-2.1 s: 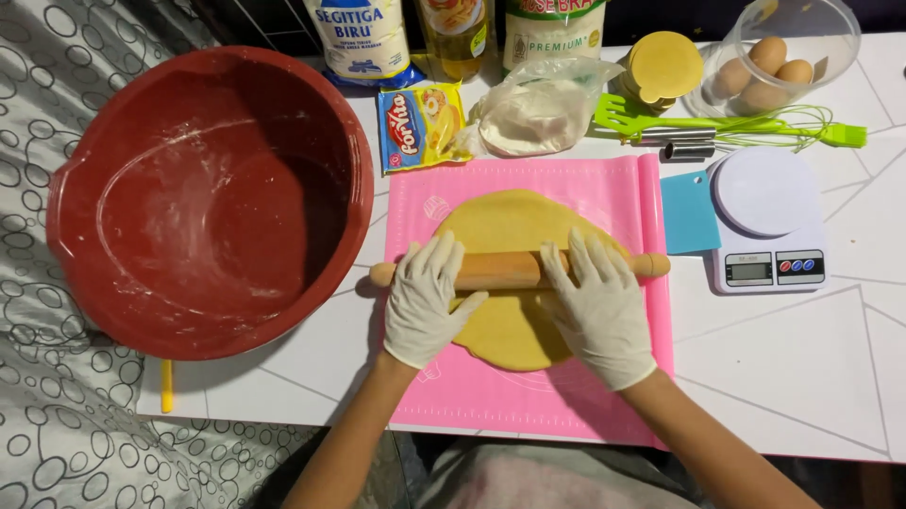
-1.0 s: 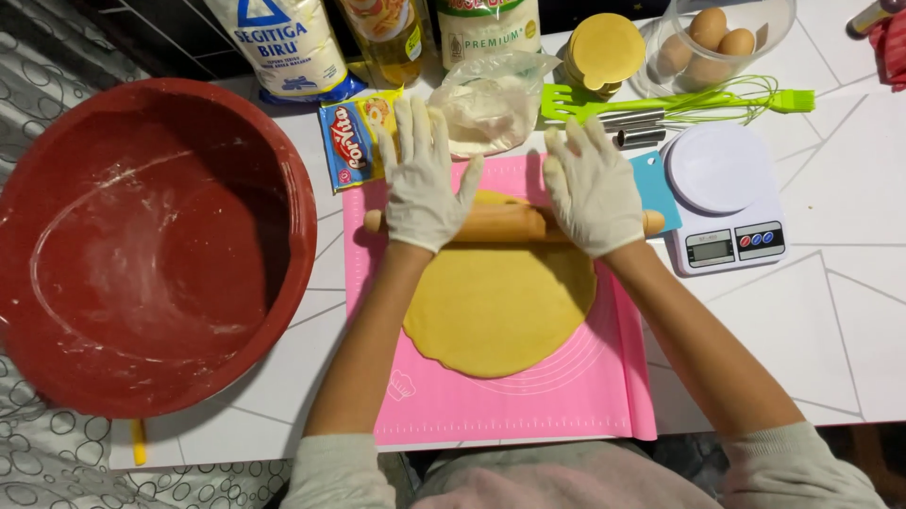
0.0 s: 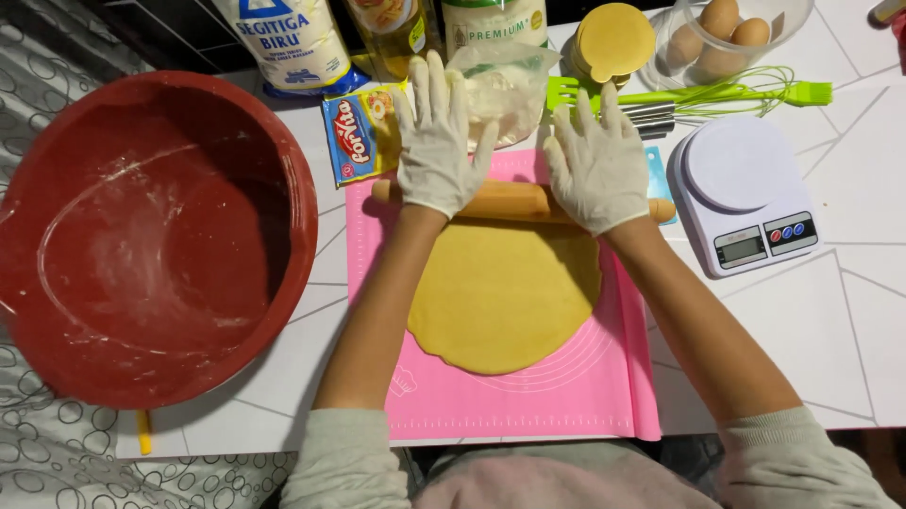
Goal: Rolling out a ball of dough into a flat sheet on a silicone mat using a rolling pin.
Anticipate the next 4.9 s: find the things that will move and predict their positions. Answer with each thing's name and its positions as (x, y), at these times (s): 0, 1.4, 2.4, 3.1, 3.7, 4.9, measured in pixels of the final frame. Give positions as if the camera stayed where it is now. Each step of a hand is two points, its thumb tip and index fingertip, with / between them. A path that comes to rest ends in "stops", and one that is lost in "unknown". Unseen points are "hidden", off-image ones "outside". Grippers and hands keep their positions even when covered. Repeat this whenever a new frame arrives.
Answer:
wooden rolling pin: (522, 201) (511, 253) (474, 268) (470, 277) (478, 286) (481, 250)
left hand: (492, 127)/(456, 76) (468, 277)/(448, 219) (432, 221)/(400, 170) (432, 252)/(400, 204) (459, 314)/(428, 273) (452, 268)/(430, 213)
right hand: (546, 143)/(559, 117) (535, 277)/(534, 214) (474, 214)/(478, 174) (475, 246)/(476, 196) (493, 312)/(485, 258) (492, 271)/(495, 213)

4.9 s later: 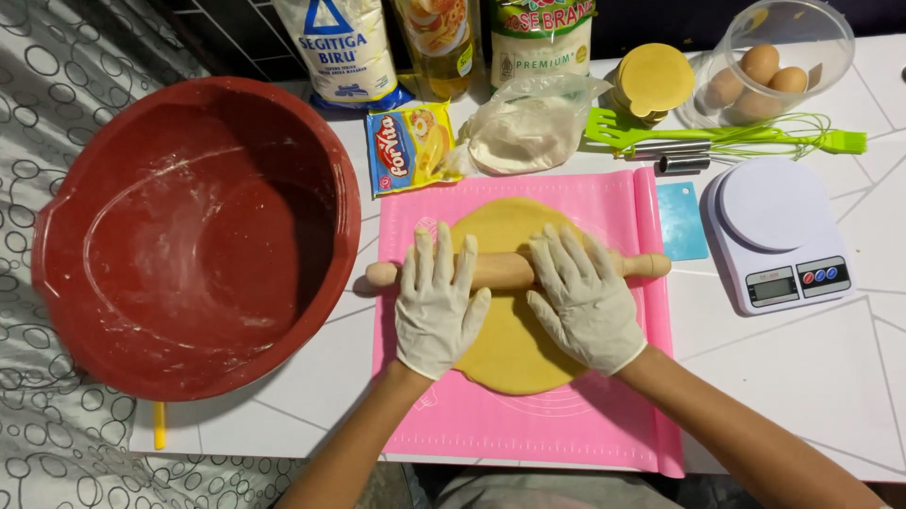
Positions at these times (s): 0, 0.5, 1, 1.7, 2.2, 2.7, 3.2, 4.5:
wooden rolling pin: (517, 270) (511, 207) (518, 274) (523, 354) (532, 415) (523, 311) (532, 377) (566, 289)
left hand: (487, 285)/(470, 230) (475, 154)/(441, 106) (477, 249)/(461, 229) (504, 357)/(470, 296) (517, 462)/(475, 396) (505, 271)/(469, 215) (500, 400)/(505, 350) (539, 237)/(540, 178)
right hand: (525, 292)/(533, 235) (516, 160)/(524, 110) (549, 232)/(568, 247) (524, 348)/(542, 288) (553, 454)/(563, 403) (531, 268)/(540, 222) (544, 389)/(542, 343) (549, 323)/(577, 263)

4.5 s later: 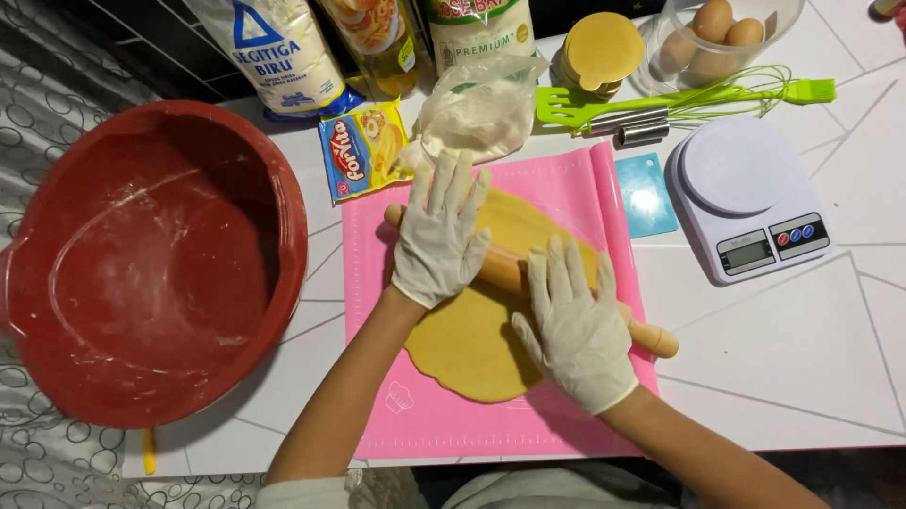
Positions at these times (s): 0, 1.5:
wooden rolling pin: (527, 279) (474, 301)
left hand: (491, 229)/(486, 168) (454, 290)/(424, 237)
right hand: (516, 315)/(537, 251) (466, 305)/(458, 249)

